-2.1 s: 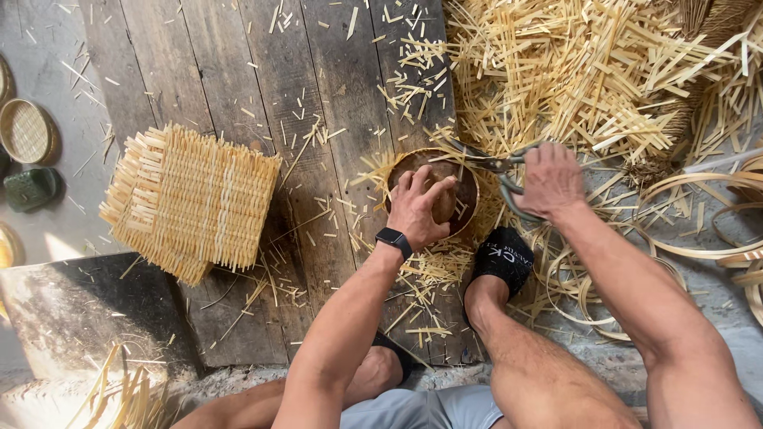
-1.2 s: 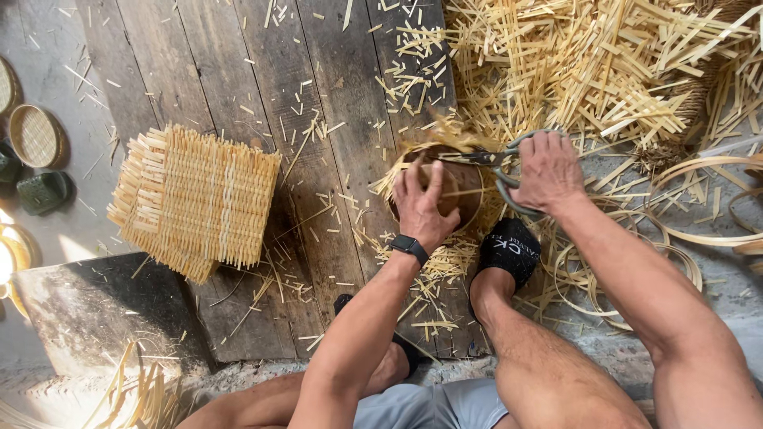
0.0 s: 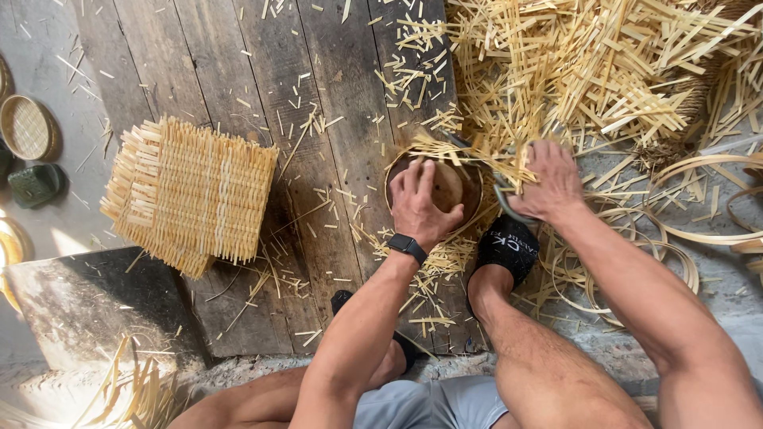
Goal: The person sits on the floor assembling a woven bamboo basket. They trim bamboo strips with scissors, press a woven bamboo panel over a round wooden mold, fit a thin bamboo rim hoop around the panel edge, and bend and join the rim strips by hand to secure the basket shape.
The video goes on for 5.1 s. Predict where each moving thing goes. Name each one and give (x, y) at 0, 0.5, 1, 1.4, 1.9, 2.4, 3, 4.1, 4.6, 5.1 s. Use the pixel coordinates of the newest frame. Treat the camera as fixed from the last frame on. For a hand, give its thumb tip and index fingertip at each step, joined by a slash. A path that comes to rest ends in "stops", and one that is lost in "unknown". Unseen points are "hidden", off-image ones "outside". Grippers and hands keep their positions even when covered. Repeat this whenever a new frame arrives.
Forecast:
large metal scissors: (496, 166) (493, 156) (498, 162) (494, 157) (593, 108) stops
round dark wooden mold: (435, 189) (433, 187) (436, 187) (430, 189) (432, 189) (438, 199) (433, 196) (429, 184) (465, 200) (527, 188)
shallow round woven bamboo basket: (434, 191) (432, 188) (436, 188) (431, 190) (432, 189) (440, 196) (433, 196) (415, 181) (410, 183) (393, 191)
left hand: (456, 206)/(427, 161) (456, 198)/(398, 170) (450, 216)/(423, 159) (427, 221)/(434, 162) (444, 210)/(409, 166) (424, 147)/(416, 143) (391, 185)/(387, 181) (403, 212)/(400, 198) (366, 177)/(383, 180) (371, 213)/(376, 216)
right hand: (517, 187)/(538, 165) (526, 152)/(533, 148) (525, 159)/(538, 153) (512, 166)/(533, 157) (550, 153)/(596, 126) (475, 189)/(478, 183) (551, 110)/(552, 110) (464, 194)/(475, 175) (487, 204)/(475, 183) (570, 193)/(546, 191)

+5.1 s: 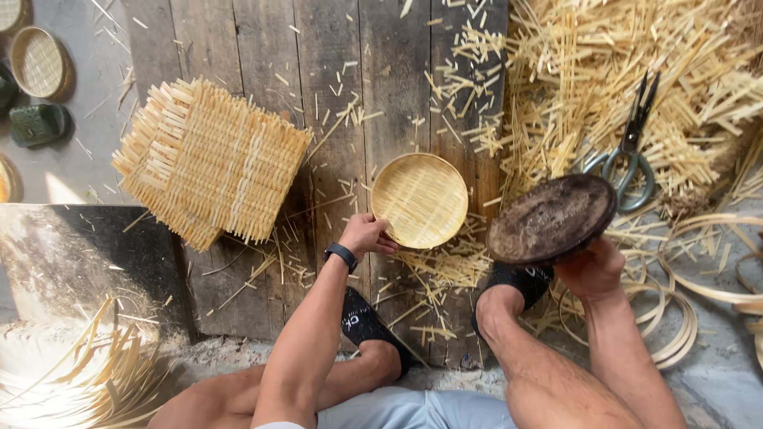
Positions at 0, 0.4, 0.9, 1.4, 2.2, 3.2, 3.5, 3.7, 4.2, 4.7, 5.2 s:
round dark wooden mold: (551, 220) (525, 217) (435, 183) (435, 186) hidden hidden hidden hidden hidden hidden hidden
shallow round woven bamboo basket: (418, 200) hidden hidden hidden hidden hidden outside stops
square woven bamboo panel: (238, 164) (238, 164) (238, 164) (231, 157) (438, 188) (443, 205) stops
left hand: (386, 216)/(390, 221) (439, 151)/(442, 163) (336, 172)/(322, 149) (256, 175)/(252, 160) (407, 209)/(372, 181) (320, 197)/(302, 184) (302, 196)/(286, 186) (308, 194)/(293, 183) (323, 190)/(312, 177) (329, 189)/(324, 177) (363, 194)/(358, 181)
right hand: (593, 233)/(569, 227) (565, 221)/(531, 209) (463, 203)/(460, 199) (500, 195)/(489, 198) (477, 199)/(484, 191) (725, 269)/(746, 277) outside outside outside outside outside

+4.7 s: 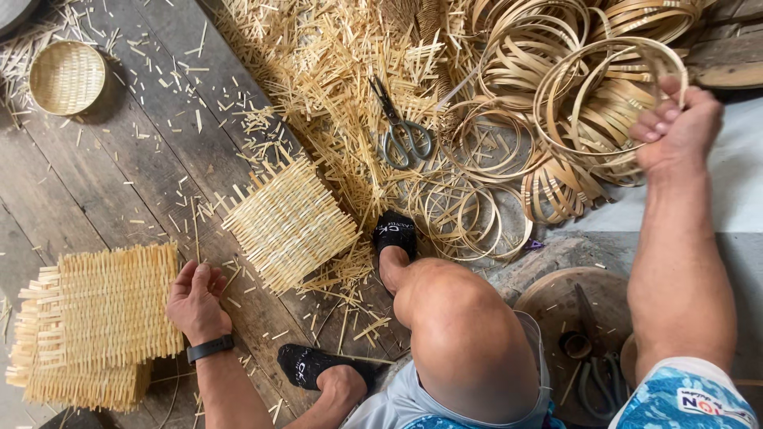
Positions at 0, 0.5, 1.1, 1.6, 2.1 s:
thin bamboo rim hoop: (610, 98) (589, 118) (315, 221) (280, 217) (270, 223)
left hand: (202, 265)/(194, 261) (219, 246)/(210, 240) (201, 165)/(251, 177) (176, 197)/(223, 199) (191, 203)/(197, 226)
right hand: (668, 96)/(649, 90) (593, 94)/(572, 98) (247, 200)/(238, 184) (236, 154)/(242, 154) (273, 153)/(279, 177)

